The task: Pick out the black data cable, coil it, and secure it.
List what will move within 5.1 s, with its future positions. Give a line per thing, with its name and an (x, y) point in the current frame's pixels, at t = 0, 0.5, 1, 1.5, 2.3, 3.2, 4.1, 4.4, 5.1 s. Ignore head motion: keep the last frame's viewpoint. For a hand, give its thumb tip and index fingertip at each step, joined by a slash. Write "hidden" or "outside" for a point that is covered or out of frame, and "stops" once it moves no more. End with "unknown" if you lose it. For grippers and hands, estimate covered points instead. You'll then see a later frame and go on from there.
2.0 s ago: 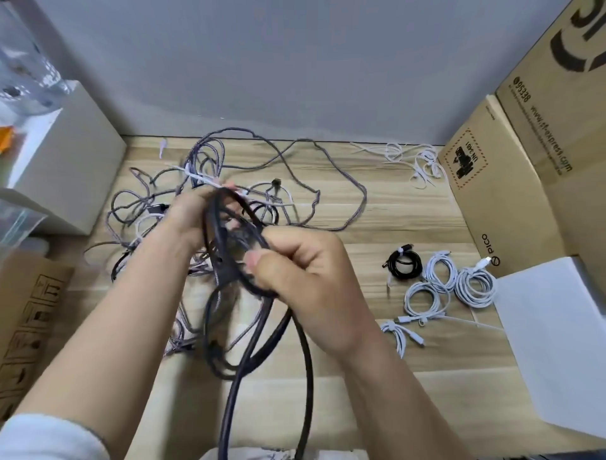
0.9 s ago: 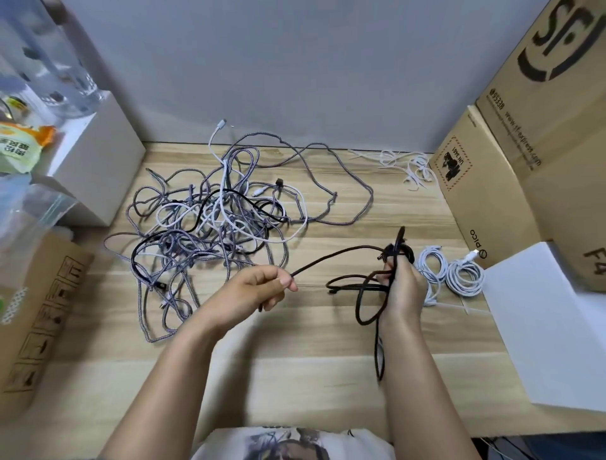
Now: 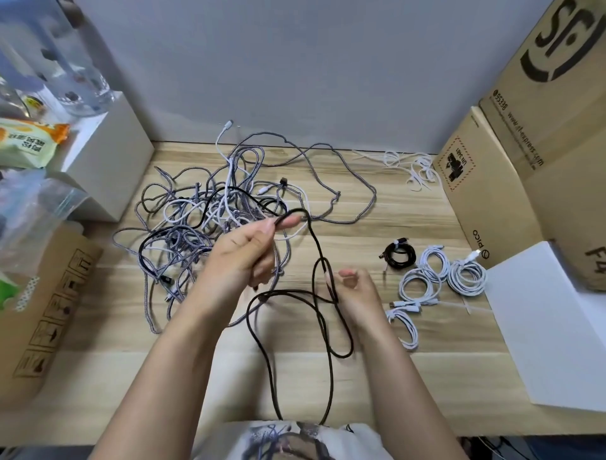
black data cable: (317, 299) (305, 298) (284, 300) (305, 281) (304, 307) (328, 282) (293, 275) (319, 286) (310, 230)
left hand: (273, 222)/(301, 219) (292, 231)/(277, 266) (289, 192)/(312, 184) (318, 244)/(329, 242) (308, 193)/(345, 177) (328, 243)/(331, 288) (311, 215)/(311, 187) (315, 267)/(310, 298) (285, 191)/(316, 200)
right hand: (327, 273)/(337, 274) (308, 241)/(320, 211) (279, 259)/(271, 279) (284, 278)/(288, 278) (305, 245)/(310, 273) (311, 257)/(327, 253) (277, 292)/(281, 311) (318, 292)/(304, 275) (313, 262)/(305, 261)

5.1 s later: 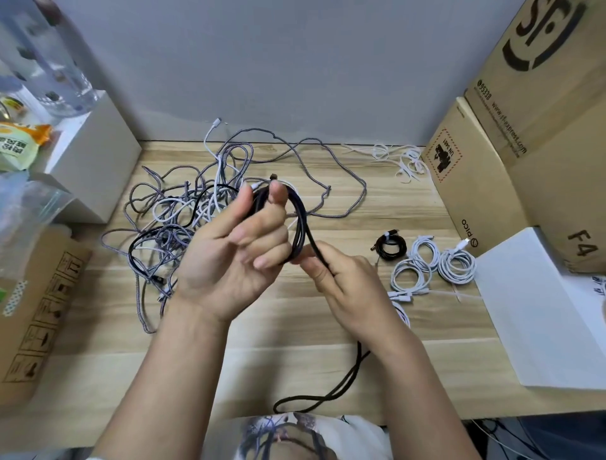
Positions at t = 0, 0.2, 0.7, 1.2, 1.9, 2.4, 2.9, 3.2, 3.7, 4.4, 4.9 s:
black data cable: (297, 223) (266, 229) (292, 245) (305, 265) (254, 224) (304, 261) (306, 232) (280, 223) (307, 276) (288, 218) (308, 268)
left hand: (270, 185)/(301, 192) (264, 189)/(279, 175) (304, 248)/(310, 263) (294, 249)/(289, 286) (254, 189)/(271, 182) (329, 259)/(322, 292) (292, 194)/(314, 231) (286, 196)/(306, 192) (323, 238)/(324, 292) (291, 197)/(324, 184) (311, 222)/(322, 293)
right hand: (301, 254)/(294, 255) (279, 286)/(283, 292) (297, 276)/(304, 273) (308, 252)/(313, 259) (253, 318)/(281, 319) (323, 257)/(329, 271) (309, 250)/(309, 274) (280, 276)/(292, 302) (315, 260)/(326, 259) (289, 267)/(290, 271) (299, 278)/(309, 287)

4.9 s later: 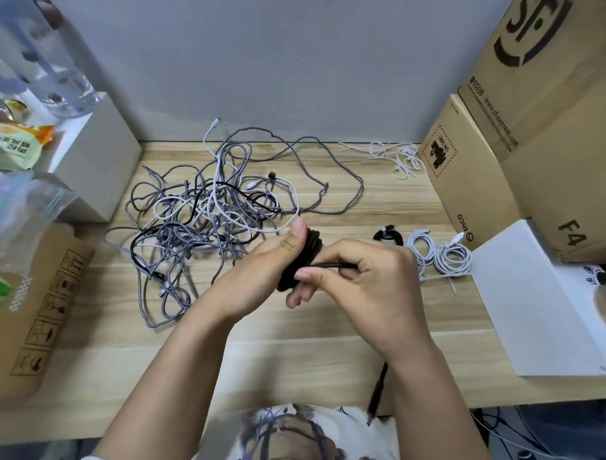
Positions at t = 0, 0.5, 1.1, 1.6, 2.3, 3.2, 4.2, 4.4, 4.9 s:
black data cable: (303, 256) (283, 219) (292, 237) (328, 258) (324, 239) (327, 170) (316, 203) (328, 216) (340, 234)
white zip tie: hidden hidden hidden hidden hidden (404, 158) (321, 230) (335, 238) (309, 264)
left hand: (305, 213)/(317, 280) (277, 191)/(318, 223) (286, 192)/(318, 208) (324, 212)/(329, 289) (303, 195)/(310, 243) (319, 161)/(326, 178) (327, 211)/(327, 217) (340, 226)/(343, 222) (356, 247)/(349, 221)
right hand: (294, 265)/(304, 274) (326, 231)/(310, 244) (289, 274)/(300, 279) (301, 279)/(343, 241) (304, 204)/(295, 206) (397, 171)/(401, 165) (353, 209)/(343, 223) (336, 223)/(324, 227) (331, 252)/(331, 245)

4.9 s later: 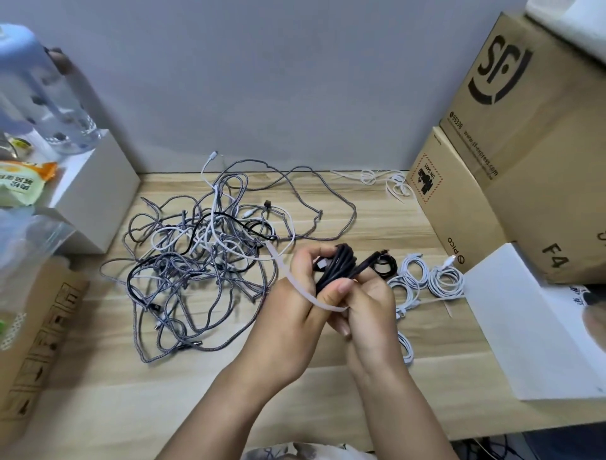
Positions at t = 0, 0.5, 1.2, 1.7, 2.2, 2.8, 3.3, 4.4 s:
black data cable: (336, 266) (326, 262) (313, 262) (324, 258) (311, 256) (320, 255) (319, 257) (316, 275)
white zip tie: (308, 295) (326, 264) (316, 245) (352, 236) (338, 295) (320, 267) (321, 268) (330, 275)
left hand: (352, 278)/(345, 253) (336, 275)/(334, 251) (326, 267)/(316, 278) (333, 266)/(317, 285) (324, 252)/(307, 278) (330, 262)/(317, 283) (328, 264)/(317, 286) (347, 291)/(325, 283)
right hand: (328, 282)/(328, 275) (327, 281)/(339, 293) (336, 261)/(321, 282) (368, 256)/(351, 281) (381, 258)/(369, 285) (326, 267)/(322, 289) (322, 266)/(323, 294) (333, 265)/(342, 293)

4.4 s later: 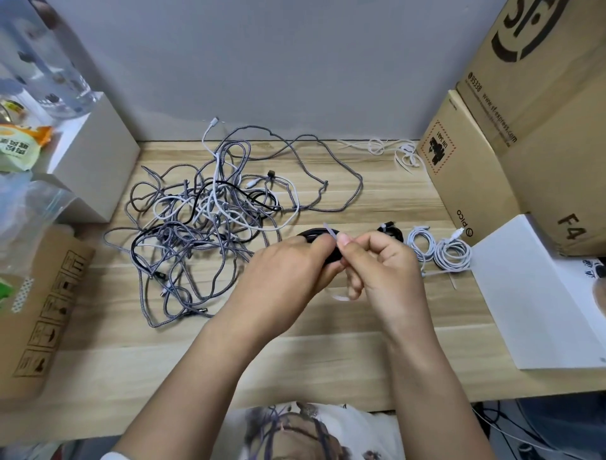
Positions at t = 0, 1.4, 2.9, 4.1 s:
black data cable: (320, 243) (336, 253) (350, 253) (349, 257)
white zip tie: (335, 242) (371, 213) (361, 240) (366, 271)
left hand: (352, 258)/(329, 252) (366, 268)/(344, 272) (341, 218)/(357, 256) (352, 286)/(368, 288)
right hand: (339, 232)/(346, 260) (361, 217)/(357, 237) (453, 214)/(445, 261) (392, 275)/(417, 294)

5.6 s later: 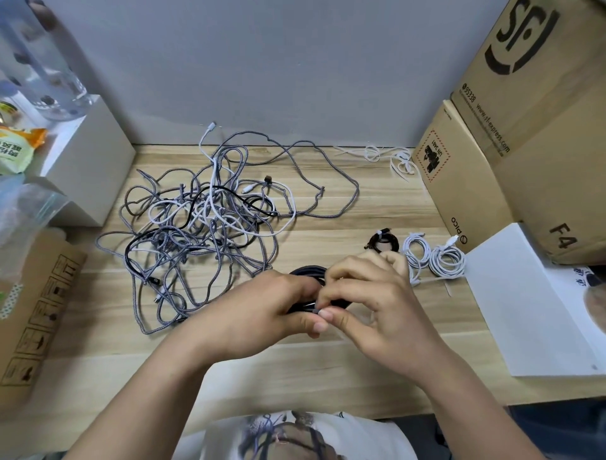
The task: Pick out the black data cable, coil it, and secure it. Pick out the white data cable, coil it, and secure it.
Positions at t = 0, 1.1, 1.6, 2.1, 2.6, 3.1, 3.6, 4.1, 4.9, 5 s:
black data cable: (314, 287) (328, 295) (327, 300) (368, 276) (371, 266) (371, 266) (371, 266) (371, 266) (371, 266) hidden
white zip tie: hidden (336, 283) (335, 286) (377, 274) (379, 267) (379, 267) (379, 267) (379, 267) (379, 267) hidden
white data cable: (229, 226) (229, 226) (229, 226) (229, 226) (229, 226) (229, 226) (265, 228) (266, 226) (286, 191) (292, 177)
left hand: (333, 325)/(317, 321) (336, 278)/(335, 319) (325, 297)/(326, 292) (354, 278)/(346, 266) (357, 276)/(356, 260) (255, 249)/(269, 251) (277, 208)/(302, 227) (257, 172)/(265, 175) (253, 211)/(276, 220) (243, 197)/(267, 207)
right hand: (313, 304)/(317, 305) (326, 286)/(324, 277) (328, 292)/(327, 290) (372, 283)/(373, 281) (372, 295)/(393, 288) (265, 238)/(264, 214) (269, 233)/(262, 237) (297, 268)/(298, 263) (290, 181)/(292, 194) (293, 158)/(302, 169)

